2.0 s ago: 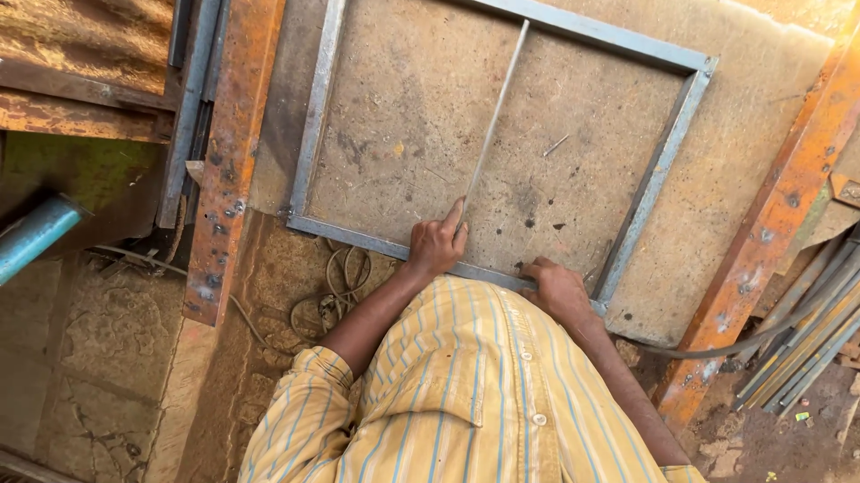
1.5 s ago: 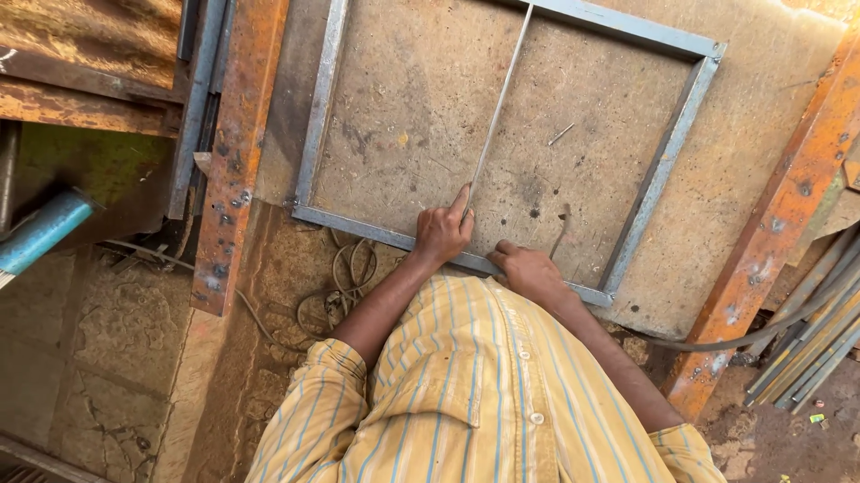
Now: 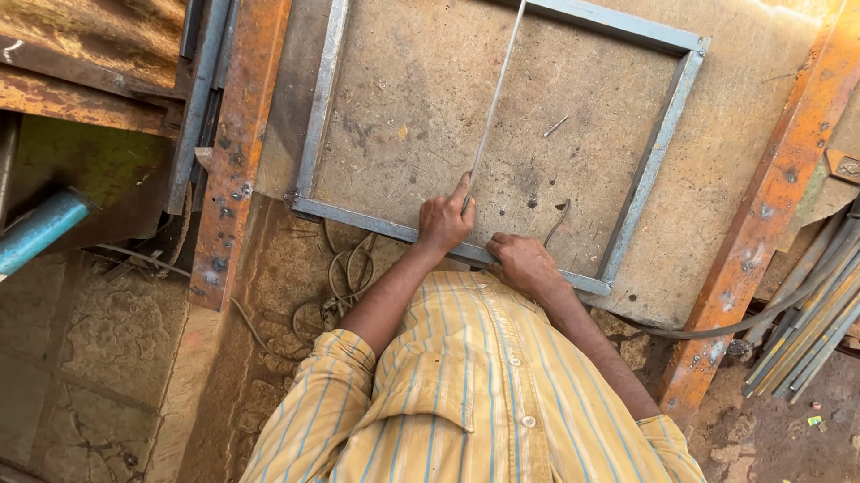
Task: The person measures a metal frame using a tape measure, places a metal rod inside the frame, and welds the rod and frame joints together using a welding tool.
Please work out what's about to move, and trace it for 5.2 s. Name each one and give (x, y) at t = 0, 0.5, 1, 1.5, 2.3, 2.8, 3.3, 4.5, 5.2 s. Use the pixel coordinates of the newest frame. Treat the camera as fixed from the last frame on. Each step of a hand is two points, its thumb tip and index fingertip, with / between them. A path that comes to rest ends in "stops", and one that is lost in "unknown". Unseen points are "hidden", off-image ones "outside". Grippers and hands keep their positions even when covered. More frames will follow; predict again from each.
thin grey metal rod: (492, 114) (500, 117) (497, 110) (503, 113) (513, 119) (526, 127) (521, 127) (515, 121) (510, 118)
white and green tape measure: hidden (544, 260) (617, 243) stops
rusty flat metal strip: hidden hidden hidden hidden (831, 281) outside (785, 233) (610, 139) (564, 136)
left hand: (469, 201)/(464, 172) (473, 206)/(469, 171) (484, 200)/(477, 172) (509, 152)/(495, 124) (517, 157)/(504, 133) (522, 159)/(514, 135) (514, 160)/(507, 137) (512, 154)/(504, 125) (510, 151)/(501, 124)
right hand: (489, 269)/(492, 250) (545, 222)/(541, 214) (651, 243)/(667, 218) (814, 309)/(830, 320) (808, 301)/(807, 291) (846, 333)/(845, 345) (754, 284)/(740, 296) (570, 194)/(561, 208) (567, 195)/(558, 208)

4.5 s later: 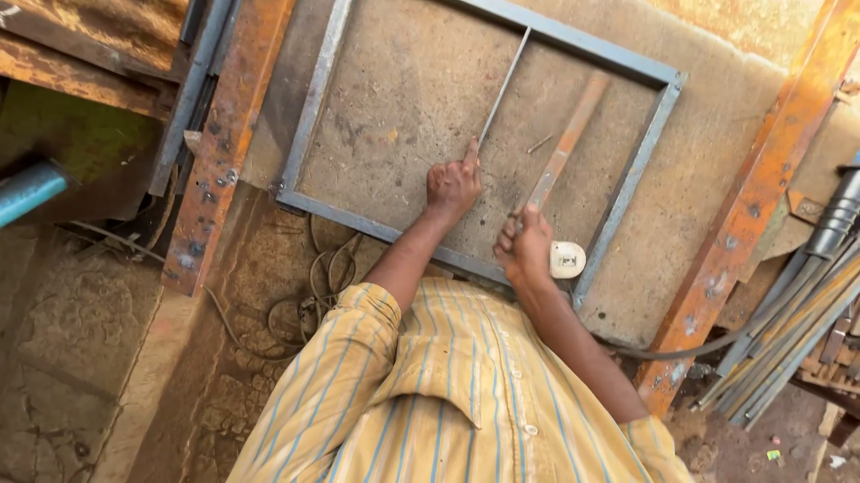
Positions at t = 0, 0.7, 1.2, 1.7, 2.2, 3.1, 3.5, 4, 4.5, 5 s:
thin grey metal rod: (482, 137) (478, 134) (477, 156) (477, 156) (477, 156) (477, 156) (477, 156) (477, 156) (473, 164) (465, 152)
white and green tape measure: (566, 259) (566, 259) (566, 259) (566, 259) (521, 266) (490, 245) (546, 271) (628, 327) (635, 324) (513, 256)
rusty flat metal strip: (560, 156) (519, 150) (715, 200) (665, 223) stops
left hand: (475, 166)/(470, 139) (474, 163)/(468, 137) (444, 186)/(432, 170) (440, 259)/(427, 244) (467, 271)/(478, 244) (288, 170)/(231, 153) (308, 179)/(292, 170) (440, 236)/(434, 220) (443, 240)/(429, 231) (346, 214)/(328, 211)
right hand: (522, 206)/(513, 218) (520, 207)/(512, 220) (670, 266)/(685, 264) (584, 276)/(605, 257) (502, 281)/(506, 249) (472, 255)/(474, 232) (533, 279)/(532, 262) (621, 336)/(620, 313) (628, 326)/(614, 309) (502, 263)/(490, 250)

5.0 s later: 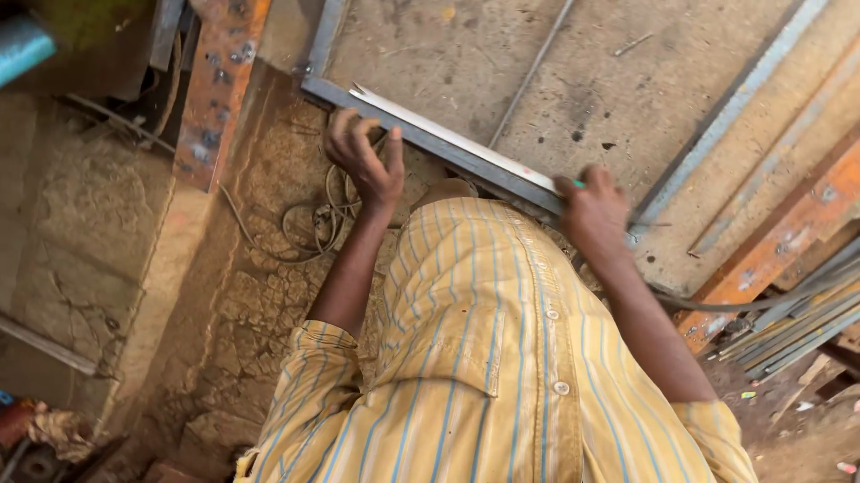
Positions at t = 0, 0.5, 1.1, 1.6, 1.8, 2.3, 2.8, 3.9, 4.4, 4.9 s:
thin grey metal rod: (542, 56) (542, 56) (534, 37) (557, 31) (557, 31) (554, 50) (552, 61) stops
white and green tape measure: (578, 188) (557, 162) (586, 180) (589, 220) (656, 252) (688, 255) (712, 230) (712, 193) stops
left hand: (399, 128)/(377, 122) (363, 97)/(344, 93) (539, 48)/outside (541, 171)/(568, 128) (490, 147)/(506, 83) (488, 150)/(484, 98) (491, 158)/(482, 148) (500, 158)/(463, 96) (480, 87)/(459, 44) (491, 98)/(477, 49)
right hand: (573, 196)/(560, 180) (542, 177)/(531, 158) (573, 182)/(581, 143) (588, 222)/(600, 196) (655, 251)/(651, 221) (697, 252)/(680, 235) (718, 234)/(747, 203) (829, 168)/(859, 150) (804, 291)/(837, 282) (690, 361)/(719, 357)

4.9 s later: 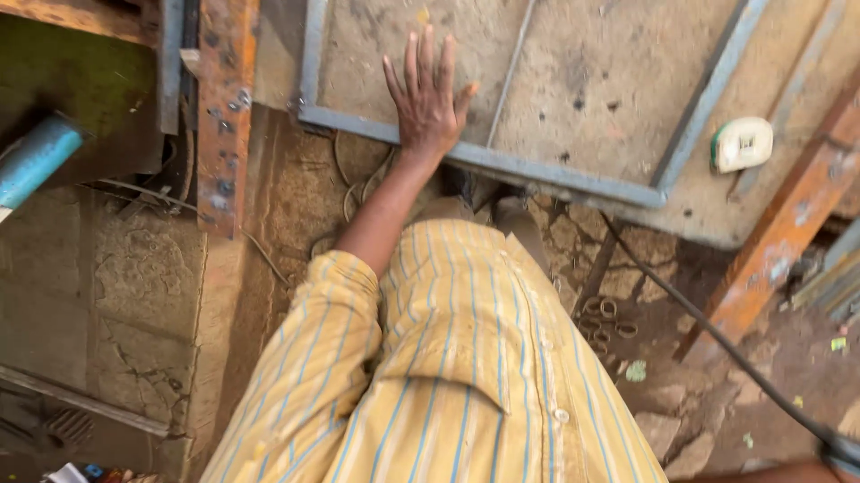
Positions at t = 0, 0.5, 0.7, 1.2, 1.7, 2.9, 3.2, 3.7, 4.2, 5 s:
thin grey metal rod: (521, 36) (503, 23) (497, 22) (499, 29) (497, 29) (490, 16) stops
black and blue welding electrode holder: (844, 453) (565, 226) (540, 221) (537, 213) (535, 212) (530, 206) (531, 212) (528, 218) (536, 212) (535, 212)
left hand: (476, 78)/(449, 31) (508, 12)/(501, 12) (506, 8)/(498, 10) (512, 9)/(501, 10) (513, 13)/(503, 15) (503, 31)/(474, 40) (371, 96)/(362, 100) (369, 108)/(362, 111) (368, 109)/(364, 105) (367, 109)/(365, 103)
right hand: (751, 306)/(783, 294) (564, 239)/(578, 220) (523, 233)/(547, 212) (521, 215)/(542, 198) (518, 215)/(540, 195) (513, 212)/(533, 191) (514, 218)/(538, 201) (515, 227)/(537, 200) (519, 216)/(539, 191) (519, 214)/(537, 192)

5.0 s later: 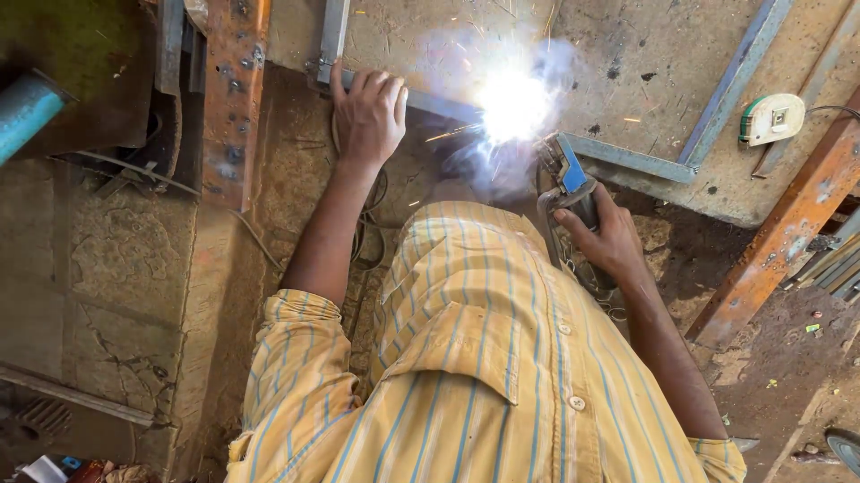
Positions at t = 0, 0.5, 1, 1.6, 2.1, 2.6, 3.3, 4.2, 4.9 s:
thin grey metal rod: (554, 16) (554, 16) (554, 16) (554, 16) outside outside outside outside outside
rusty flat metal strip: (820, 74) (820, 74) (820, 74) (820, 74) outside (712, 71) (552, 111) outside outside
black and blue welding electrode holder: (580, 212) (583, 210) (790, 135) outside stops
left hand: (404, 88)/(401, 80) (405, 88)/(402, 80) (424, 73)/(407, 68) outside unknown
right hand: (560, 212)/(578, 189) (561, 211)/(582, 184) (770, 152)/(785, 108) (819, 12)/outside (809, 57)/(823, 58) (822, 86)/(807, 86) (565, 200)/(564, 191) (605, 2)/outside (647, 74)/(663, 50)

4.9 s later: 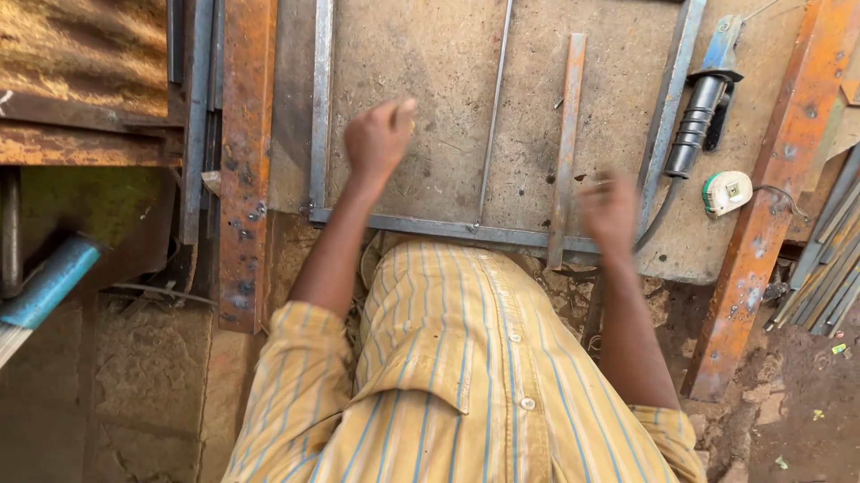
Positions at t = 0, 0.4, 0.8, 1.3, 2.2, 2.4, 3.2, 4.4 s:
white and green tape measure: (727, 192) (718, 196) (701, 213) (455, 235) (512, 215) (527, 192) outside (543, 135)
left hand: (403, 107)/(403, 114) (361, 182)/(354, 200) (407, 218)/(397, 206) (445, 230)/(444, 222) (323, 196)/(293, 187) (334, 193)/(295, 183) (358, 172)/(315, 154) (488, 122)/(477, 82)
right hand: (598, 191)/(606, 172) (697, 209)/(728, 178) (707, 209)/(715, 198) (472, 230)/(474, 207) (532, 224)/(511, 211) (540, 195)/(527, 184) outside (551, 147)/(559, 104)

